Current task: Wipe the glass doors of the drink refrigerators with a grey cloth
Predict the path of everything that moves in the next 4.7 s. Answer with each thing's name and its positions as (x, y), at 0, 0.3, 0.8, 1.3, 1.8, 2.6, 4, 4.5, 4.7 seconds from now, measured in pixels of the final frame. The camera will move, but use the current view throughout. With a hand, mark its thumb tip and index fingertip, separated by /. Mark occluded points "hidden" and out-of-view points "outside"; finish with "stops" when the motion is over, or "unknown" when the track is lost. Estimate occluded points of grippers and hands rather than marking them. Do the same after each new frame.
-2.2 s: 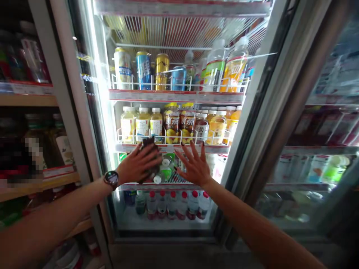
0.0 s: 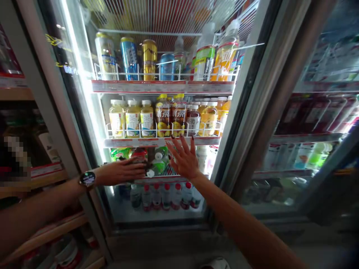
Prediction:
dark grey cloth: (132, 169) (134, 152) (120, 122) (138, 154) (140, 188) (144, 151) (103, 128) (113, 152) (110, 143)
left hand: (129, 176)/(143, 178) (141, 160)/(149, 146) (136, 134)/(138, 113) (136, 166)/(149, 162) (138, 192)/(150, 196) (142, 164)/(156, 160) (115, 138)/(117, 121) (114, 166)/(126, 159) (120, 152)/(123, 136)

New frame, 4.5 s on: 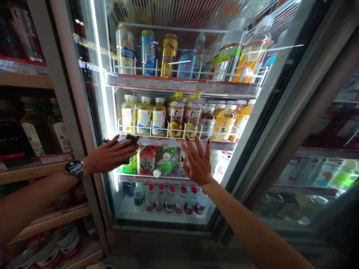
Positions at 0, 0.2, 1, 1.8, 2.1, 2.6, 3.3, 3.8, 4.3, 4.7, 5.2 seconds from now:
dark grey cloth: (122, 148) (120, 138) (168, 170) (166, 169) (169, 142) (144, 126) (140, 141) (131, 114) (156, 163) (177, 157) (226, 104)
left hand: (122, 162)/(135, 156) (129, 149)/(134, 133) (165, 183)/(179, 175) (162, 177)/(179, 176) (170, 156)/(184, 139) (151, 140)/(164, 123) (141, 150)/(150, 130) (141, 131)/(144, 103) (155, 177)/(169, 161) (160, 158)/(169, 139) (139, 158)/(150, 150)
right hand: (182, 159)/(181, 145) (182, 159)/(182, 145) (201, 158)/(205, 143) (200, 157)/(206, 142) (200, 157)/(205, 143) (201, 158)/(205, 143) (200, 158)/(205, 144) (200, 158)/(204, 143) (188, 166)/(194, 150) (162, 159)/(167, 142) (215, 102)/(242, 73)

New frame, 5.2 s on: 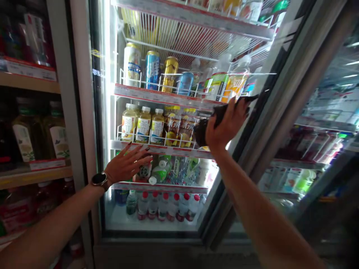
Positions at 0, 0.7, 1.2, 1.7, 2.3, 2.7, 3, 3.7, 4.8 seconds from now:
dark grey cloth: (220, 121) (230, 78) (168, 156) (200, 145) (206, 166) (196, 191) (244, 130) (179, 208) (159, 171)
left hand: (139, 166)/(152, 159) (138, 167)/(150, 160) (139, 167)/(149, 159) (138, 167)/(150, 160) (139, 169)/(152, 161) (139, 168)/(151, 161) (139, 168)/(151, 161) (139, 169)/(151, 161) (137, 162)/(144, 149)
right hand: (210, 119)/(232, 99) (209, 87)/(221, 57) (163, 165)/(153, 150) (192, 152)/(180, 140) (198, 171)/(195, 157) (198, 194)/(185, 195) (233, 133)/(231, 117) (181, 212)/(168, 212) (157, 181)/(145, 169)

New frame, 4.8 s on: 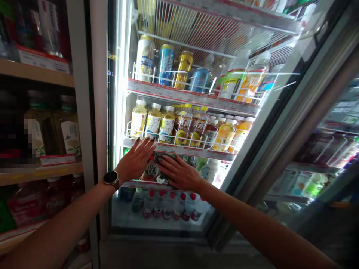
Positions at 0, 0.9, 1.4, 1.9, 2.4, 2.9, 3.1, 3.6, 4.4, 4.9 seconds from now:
dark grey cloth: (170, 169) (193, 112) (153, 186) (190, 125) (177, 151) (169, 192) (194, 161) (206, 158) (231, 150) (212, 177)
left hand: (149, 160)/(157, 146) (134, 145)/(142, 129) (133, 147)/(141, 132) (135, 148)/(141, 132) (138, 150)/(143, 133) (137, 150)/(141, 132) (138, 150)/(141, 132) (139, 150)/(144, 133) stops
right hand: (167, 179)/(157, 167) (179, 121)/(185, 91) (154, 195)/(141, 185) (182, 133)/(171, 114) (170, 159)/(163, 142) (174, 200)/(161, 199) (192, 170)/(180, 162) (197, 165)/(195, 152) (221, 156)/(212, 145) (206, 183)/(200, 172)

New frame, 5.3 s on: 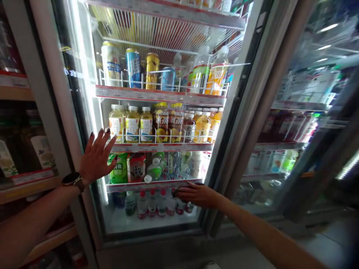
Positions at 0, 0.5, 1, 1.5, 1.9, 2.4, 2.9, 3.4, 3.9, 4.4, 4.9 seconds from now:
dark grey cloth: (187, 194) (227, 116) (203, 177) (208, 129) (183, 131) (174, 188) (173, 106) (156, 189) (152, 128) (143, 159) (138, 178)
left hand: (117, 156)/(115, 138) (117, 156)/(116, 139) (117, 156)/(117, 140) (117, 156)/(116, 139) (117, 157)/(117, 140) (117, 157)/(116, 140) (116, 158)/(118, 141) (117, 159)/(122, 144) (116, 159)/(122, 145) (113, 157)/(121, 144) (111, 157)/(119, 144)
right hand: (193, 195)/(178, 197) (218, 121)/(224, 99) (194, 185)/(200, 173) (205, 134)/(206, 118) (180, 139)/(176, 124) (177, 191)/(165, 193) (170, 117)/(165, 97) (160, 194)/(146, 192) (154, 136)/(135, 126) (142, 168)/(126, 160) (147, 184)/(131, 187)

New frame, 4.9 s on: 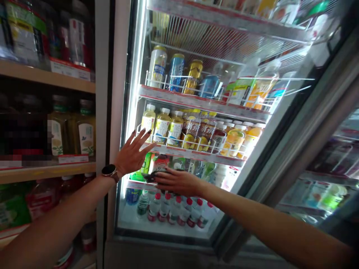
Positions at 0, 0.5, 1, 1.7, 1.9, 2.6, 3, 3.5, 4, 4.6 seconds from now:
dark grey cloth: (163, 179) (182, 129) (156, 166) (174, 121) (166, 160) (160, 110) (140, 170) (149, 159) (172, 140) (146, 200)
left hand: (144, 153)/(157, 142) (147, 153)/(156, 142) (168, 175)/(180, 159) (171, 133)/(185, 119) (164, 169)/(179, 161) (155, 121)/(169, 110) (136, 178)/(149, 173) (144, 166)/(158, 162) (168, 150)/(184, 138) (141, 204)/(153, 207)
right hand: (170, 187)/(156, 186) (181, 133)/(178, 113) (157, 173)/(149, 168) (201, 163)/(197, 145) (202, 163)/(198, 145) (201, 162)/(202, 145) stops

